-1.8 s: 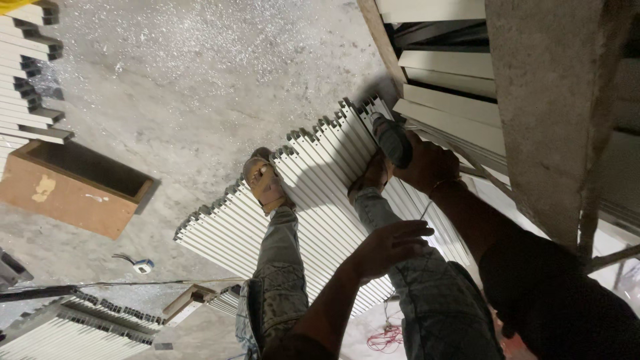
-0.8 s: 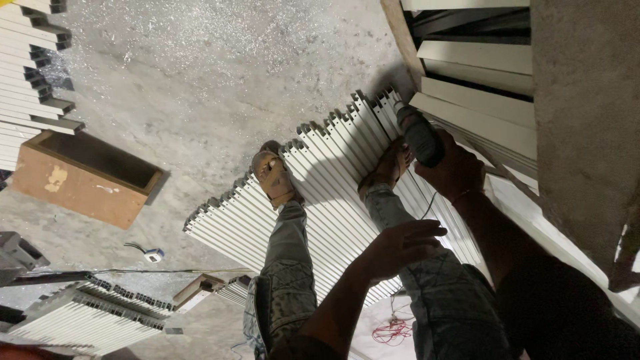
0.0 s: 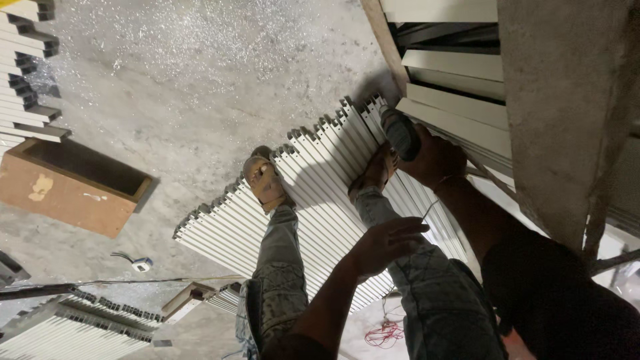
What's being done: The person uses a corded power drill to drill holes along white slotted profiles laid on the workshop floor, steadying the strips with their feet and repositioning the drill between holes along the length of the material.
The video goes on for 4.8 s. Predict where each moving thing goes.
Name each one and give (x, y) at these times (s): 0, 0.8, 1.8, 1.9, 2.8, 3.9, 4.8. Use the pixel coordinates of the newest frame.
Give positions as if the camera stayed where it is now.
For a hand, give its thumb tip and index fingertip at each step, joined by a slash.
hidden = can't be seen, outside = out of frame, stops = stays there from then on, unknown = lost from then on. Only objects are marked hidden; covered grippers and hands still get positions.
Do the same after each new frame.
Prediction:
dark teal corded power drill: (400, 134) (396, 135) outside outside outside (124, 231) (117, 240)
yellow caulking gun: (7, 3) (7, 3) (7, 3) (7, 3) (7, 3) (7, 3) outside
left hand: (416, 245)/(420, 219) (410, 241)/(419, 221) outside outside outside outside outside
right hand: (397, 161)/(414, 126) (393, 158)/(408, 131) outside/(437, 344) outside/(441, 358) outside (111, 299)/(154, 250) unknown

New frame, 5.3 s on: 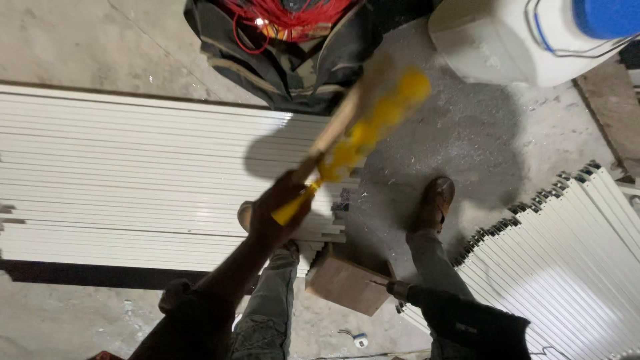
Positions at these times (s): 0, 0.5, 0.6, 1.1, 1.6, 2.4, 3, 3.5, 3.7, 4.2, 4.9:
dark teal corded power drill: (468, 322) (473, 312) (478, 310) (358, 323) (395, 296) (440, 299) (368, 268) (341, 188) (328, 170) (320, 162) (322, 161)
yellow caulking gun: (358, 142) (324, 41) (317, 18) outside stops
flat brown wooden strip: (338, 122) outside stops
left hand: (307, 198)/(304, 180) (311, 120)/(312, 108) (326, 183)/(325, 167) (355, 347)/(341, 291) (424, 303)/(405, 257) (453, 297)/(430, 248) (375, 288)/(347, 236) (340, 193)/(330, 171) (329, 173)/(318, 153) (318, 165)/(306, 144) (323, 165)/(306, 145)
right hand: (454, 329)/(460, 292) outside/(500, 312) (499, 359)/(501, 306) outside/(386, 328) outside outside outside/(482, 345) (342, 237)/(357, 201) (327, 213)/(343, 183) (320, 201)/(338, 173) (320, 200)/(339, 172)

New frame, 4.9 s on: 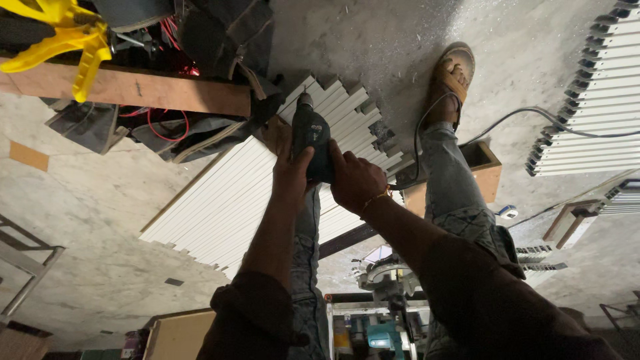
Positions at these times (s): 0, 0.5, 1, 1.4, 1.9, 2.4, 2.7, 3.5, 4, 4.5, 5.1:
dark teal corded power drill: (311, 142) (311, 140) (308, 138) (300, 133) (301, 130) (303, 129) (304, 139) (310, 139) (311, 131) (317, 146) (316, 144)
left hand: (310, 149)/(292, 134) (310, 149)/(292, 132) (304, 141)/(289, 128) (288, 130)/(277, 115) (288, 125)/(278, 113) (290, 125)/(281, 118) (291, 134)/(284, 124) (298, 135)/(287, 124) (296, 128)/(287, 117) (302, 144)/(298, 137) (302, 142)/(295, 136)
right hand: (334, 178)/(333, 138) (335, 177)/(334, 138) (331, 176)/(330, 134) (320, 167)/(320, 127) (324, 166)/(320, 124) (324, 159)/(323, 119) (329, 164)/(324, 124) (330, 172)/(330, 133) (334, 160)/(337, 143) (334, 178)/(334, 140) (340, 175)/(337, 139)

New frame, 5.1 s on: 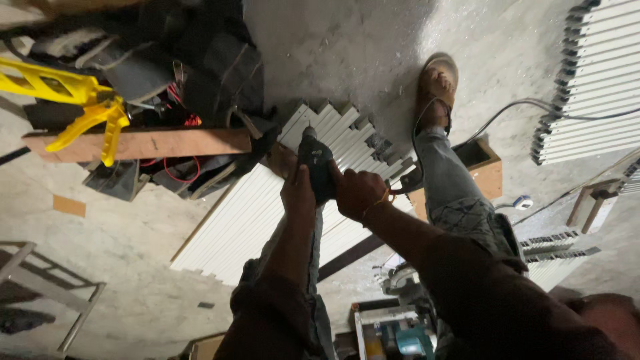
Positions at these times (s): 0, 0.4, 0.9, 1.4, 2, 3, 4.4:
dark teal corded power drill: (316, 167) (315, 160) (334, 163) (335, 162) (337, 161) (343, 167) (359, 167)
left hand: (303, 166)/(297, 161) (300, 161)/(301, 155) (321, 166)/(322, 162) (323, 165)/(318, 158) (326, 163)/(321, 155) (330, 176)/(331, 168) (350, 182)/(363, 173)
right hand: (340, 193)/(333, 160) (339, 182)/(341, 168) (356, 190)/(351, 158) (359, 189)/(354, 155) (363, 184)/(356, 153) (371, 187)/(360, 158) (389, 188)/(374, 160)

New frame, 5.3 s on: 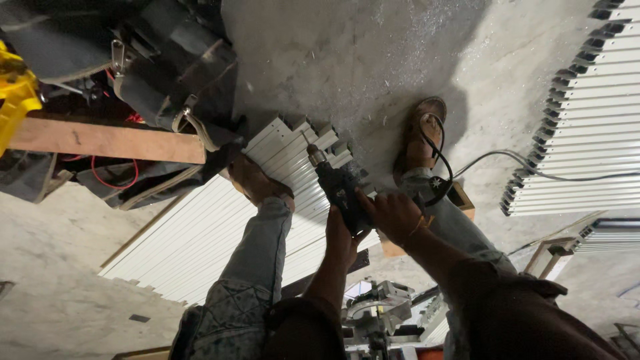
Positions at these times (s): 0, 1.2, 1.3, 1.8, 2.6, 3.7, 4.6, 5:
dark teal corded power drill: (340, 193) (322, 193) (315, 192) (312, 202) (309, 195) (308, 185) (314, 189) (314, 193)
left hand: (333, 207)/(349, 200) (303, 197)/(318, 203) (296, 194)/(309, 200) (294, 198)/(300, 206) (296, 187)/(294, 196) (285, 175)/(269, 171) (294, 188)/(295, 197) (293, 198)/(297, 196)
right hand: (374, 211)/(359, 189) (354, 223)/(337, 186) (348, 231)/(333, 187) (336, 245)/(334, 204) (330, 234)/(330, 196) (336, 215)/(331, 181) (338, 229)/(337, 186) (338, 231)/(335, 190)

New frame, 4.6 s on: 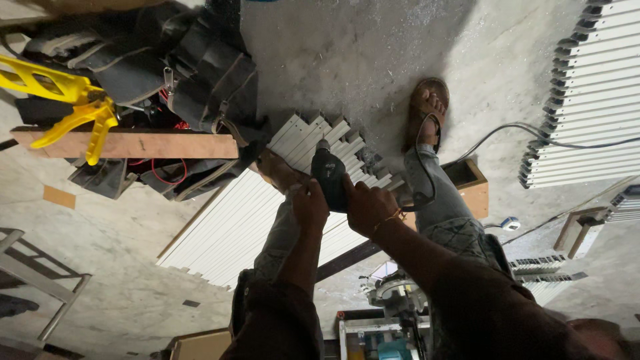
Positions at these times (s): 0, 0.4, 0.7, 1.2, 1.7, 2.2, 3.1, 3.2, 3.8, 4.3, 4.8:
left hand: (313, 179)/(315, 186) (312, 187)/(316, 185) (315, 194)/(318, 190) (317, 195)/(318, 190) (317, 195)/(318, 190) (319, 197)/(318, 192) (317, 197)/(319, 192) (317, 197)/(319, 193) (316, 196)/(319, 190) (317, 194)/(321, 190) (321, 190)/(326, 188)
right hand: (351, 210)/(348, 174) (352, 213)/(346, 177) (353, 215)/(348, 183) (354, 217)/(348, 186) (354, 220)/(348, 186) (355, 220)/(349, 188) (351, 216)/(349, 187) (350, 215)/(349, 187) (350, 216)/(348, 185) (351, 212)/(348, 183) (362, 209)/(354, 180)

